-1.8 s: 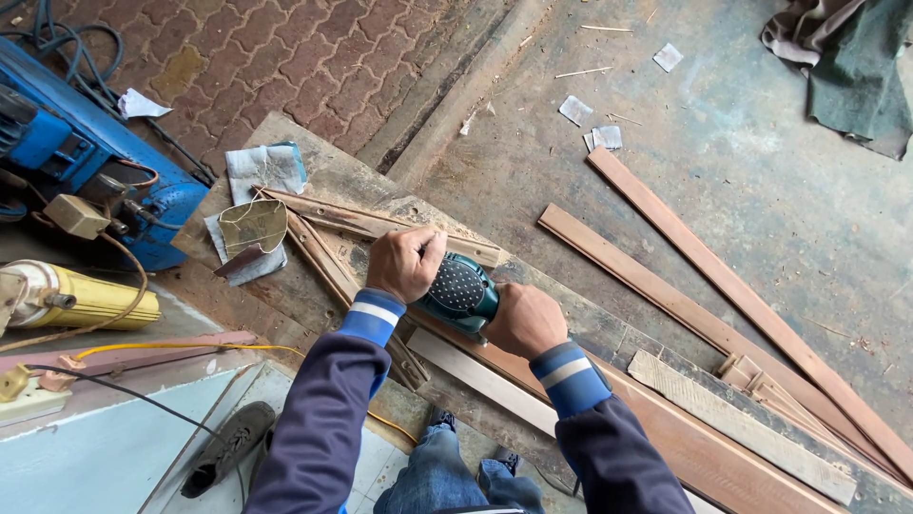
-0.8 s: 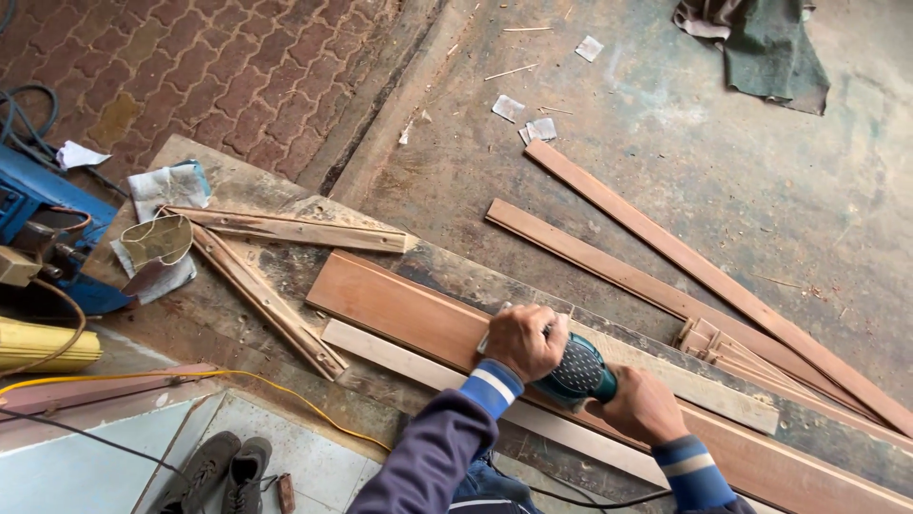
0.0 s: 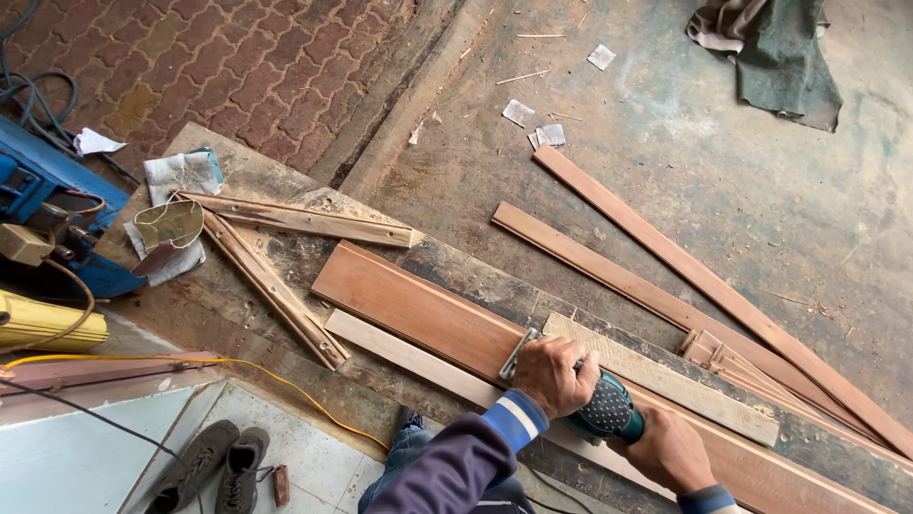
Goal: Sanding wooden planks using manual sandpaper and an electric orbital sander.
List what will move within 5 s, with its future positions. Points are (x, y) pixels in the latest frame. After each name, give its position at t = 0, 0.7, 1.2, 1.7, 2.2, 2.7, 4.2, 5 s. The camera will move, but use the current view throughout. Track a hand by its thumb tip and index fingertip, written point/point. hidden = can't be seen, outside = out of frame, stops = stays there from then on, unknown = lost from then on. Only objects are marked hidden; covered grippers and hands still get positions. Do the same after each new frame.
teal electric orbital sander: (598, 404) (483, 337) (416, 311) (401, 329) (533, 391) (718, 465) (593, 397) (663, 447)
left hand: (593, 354)/(580, 362) (479, 276)/(459, 308) (406, 251)/(391, 279) (385, 273)/(371, 295) (523, 334)/(505, 350) (706, 401)/(682, 429) (578, 340)/(560, 367) (658, 391)/(631, 408)
right hand: (607, 443)/(632, 431) (499, 371)/(511, 355) (435, 340)/(451, 326) (431, 362)/(440, 357) (573, 423)/(572, 415) (745, 505)/(746, 482) (628, 426)/(632, 416) (684, 482)/(686, 458)

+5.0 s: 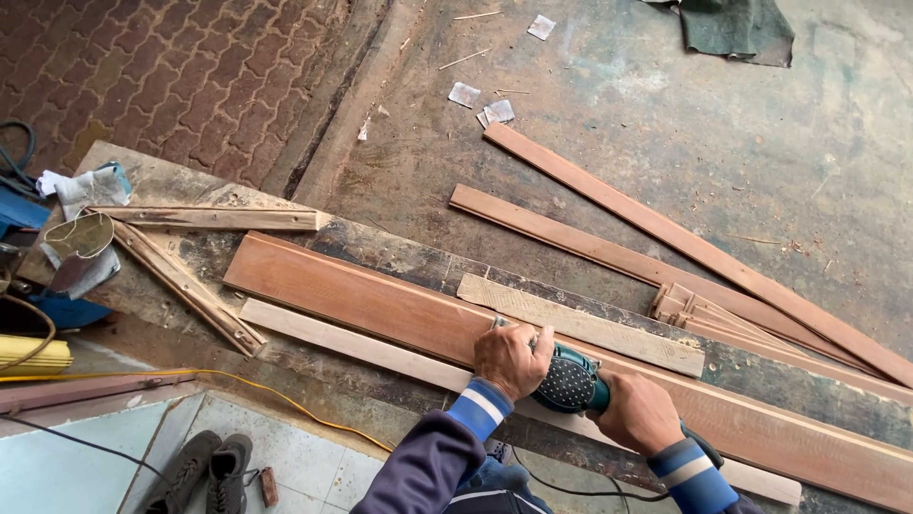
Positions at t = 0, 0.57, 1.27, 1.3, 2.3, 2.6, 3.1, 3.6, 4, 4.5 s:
teal electric orbital sander: (565, 380) (447, 339) (533, 359) (541, 362) (691, 421) (667, 407) (593, 373) (487, 324) (418, 292) (471, 309)
left hand: (548, 326)/(531, 347) (421, 287)/(416, 317) (513, 305)/(500, 331) (521, 308)/(510, 334) (682, 372)/(659, 389) (655, 357)/(634, 376) (575, 323)/(562, 341) (460, 270)/(456, 301) (392, 239)/(389, 269) (449, 257)/(441, 288)
right hand: (590, 411)/(594, 390) (489, 357)/(489, 347) (554, 390)/(563, 366) (562, 393)/(571, 369) (713, 455)/(715, 426) (689, 438)/(696, 415) (619, 405)/(620, 374) (518, 349)/(514, 326) (451, 314)/(458, 304) (495, 340)/(502, 319)

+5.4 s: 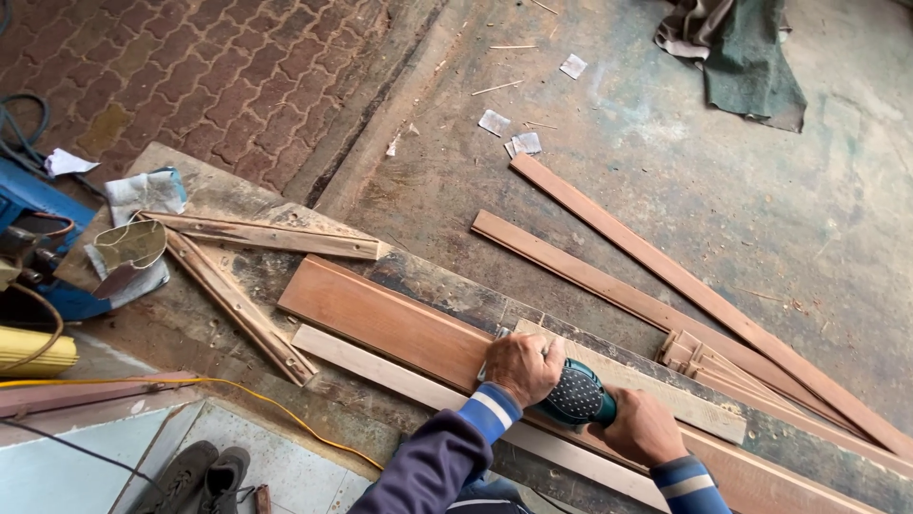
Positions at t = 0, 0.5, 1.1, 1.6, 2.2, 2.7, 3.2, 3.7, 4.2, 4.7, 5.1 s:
teal electric orbital sander: (572, 393) (457, 354) (363, 310) (379, 318) (534, 374) (670, 429) (741, 483) (624, 431) (528, 382) (610, 422) (692, 461)
left hand: (559, 336)/(542, 362) (439, 298)/(425, 324) (337, 253)/(329, 288) (358, 261)/(350, 288) (521, 316)/(504, 344) (658, 366)/(637, 387) (748, 429)/(721, 450) (633, 377)/(599, 403) (528, 322)/(499, 348) (611, 366)/(585, 389) (712, 411)/(679, 423)
right hand: (591, 428)/(598, 407) (480, 385)/(486, 356) (385, 342)/(397, 322) (416, 347)/(425, 341) (566, 406)/(567, 391) (685, 464)/(690, 446) outside/(752, 493) (648, 465)/(647, 442) (559, 413)/(566, 398) (635, 456)/(631, 428) (704, 498)/(707, 466)

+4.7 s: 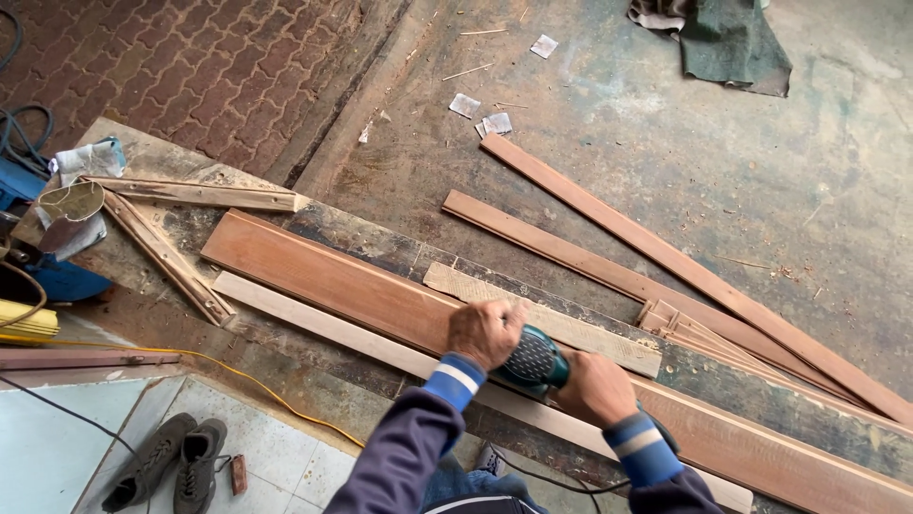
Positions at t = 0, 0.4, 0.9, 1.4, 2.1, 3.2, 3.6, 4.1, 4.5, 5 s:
teal electric orbital sander: (529, 358) (608, 391) (556, 347) (494, 332) (700, 410) (816, 472) (678, 429) (578, 404) (648, 427) (560, 384)
left hand: (523, 302)/(505, 329) (614, 336)/(592, 354) (556, 291)/(534, 318) (494, 276)/(484, 286) (703, 349)/(676, 373) (834, 418)/(794, 435) (672, 371)/(653, 400) (568, 348)/(552, 374) (640, 367)/(624, 391) (541, 328)/(530, 355)
right hand: (554, 390)/(555, 366) (624, 429)/(632, 401) (579, 378)/(583, 362) (528, 361)/(531, 351) (718, 444)/(715, 412) (828, 509)/(819, 471) (698, 459)/(696, 428) (608, 432)/(607, 406) (666, 455)/(663, 422) (578, 413)/(586, 389)

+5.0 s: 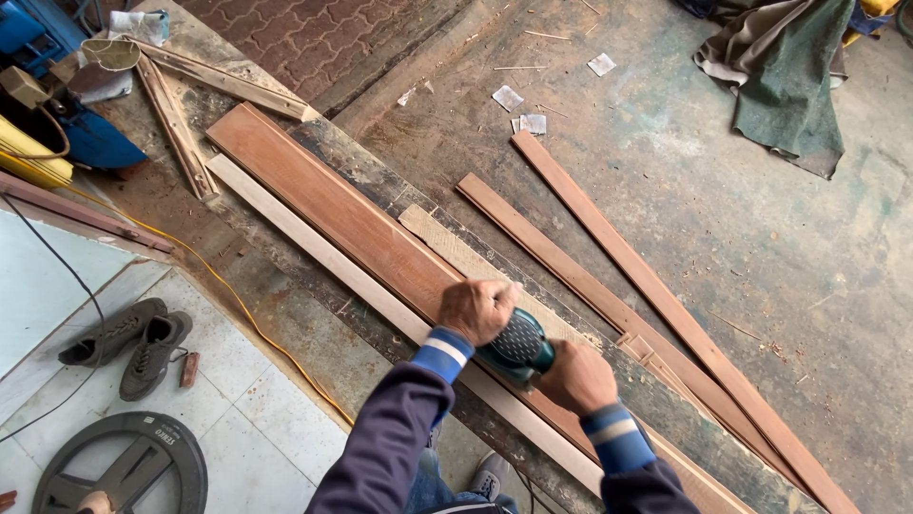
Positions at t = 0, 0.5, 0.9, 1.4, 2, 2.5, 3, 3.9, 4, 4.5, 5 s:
teal electric orbital sander: (516, 343) (506, 326) (602, 385) (686, 460) (656, 438) (599, 387) (665, 436) (563, 350) (541, 333) (464, 285) (506, 342)
left hand: (513, 284)/(497, 309) (505, 267)/(490, 290) (612, 323)/(587, 344) (705, 404)/(673, 419) (669, 378)/(639, 398) (614, 330)/(591, 346) (683, 384)/(650, 396) (569, 291)/(546, 310) (545, 275)/(525, 297) (462, 229)/(451, 242) (504, 286)/(493, 297)
right hand: (526, 374)/(541, 357) (522, 360)/(532, 345) (609, 423)/(621, 402) (700, 502)/(707, 482) (663, 475)/(674, 457) (610, 424)/(621, 409) (668, 476)/(677, 459) (574, 388)/(587, 371) (555, 371)/(566, 354) (486, 322)/(499, 310) (539, 378)/(542, 372)

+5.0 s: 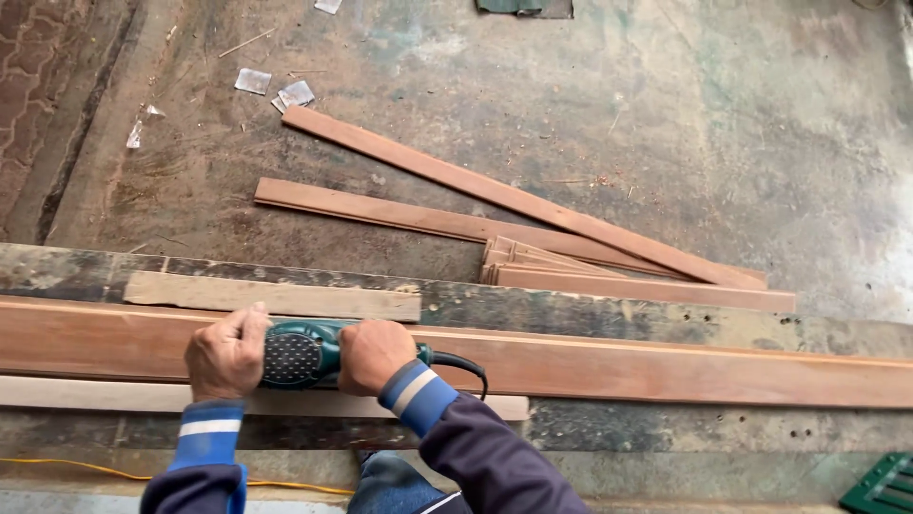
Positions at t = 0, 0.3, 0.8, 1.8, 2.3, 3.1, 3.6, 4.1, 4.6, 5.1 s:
teal electric orbital sander: (300, 354) (459, 367) (683, 369) (548, 386) (460, 362) (580, 365) (452, 345) (405, 341) (523, 352) (651, 373)
left hand: (261, 304)/(266, 318) (433, 314)/(428, 325) (673, 322)/(659, 349) (526, 339)/(515, 366) (430, 312)/(426, 340) (560, 316)/(549, 344) (418, 295)/(416, 327) (365, 292)/(364, 322) (498, 301)/(488, 333) (642, 328)/(626, 350)
right hand: (352, 366)/(356, 357) (494, 384)/(499, 365) (699, 390)/(691, 369) (577, 399)/(573, 379) (492, 382)/(493, 358) (604, 389)/(600, 363) (477, 370)/(485, 341) (437, 361)/(440, 340) (544, 376)/(547, 352) (669, 397)/(660, 373)

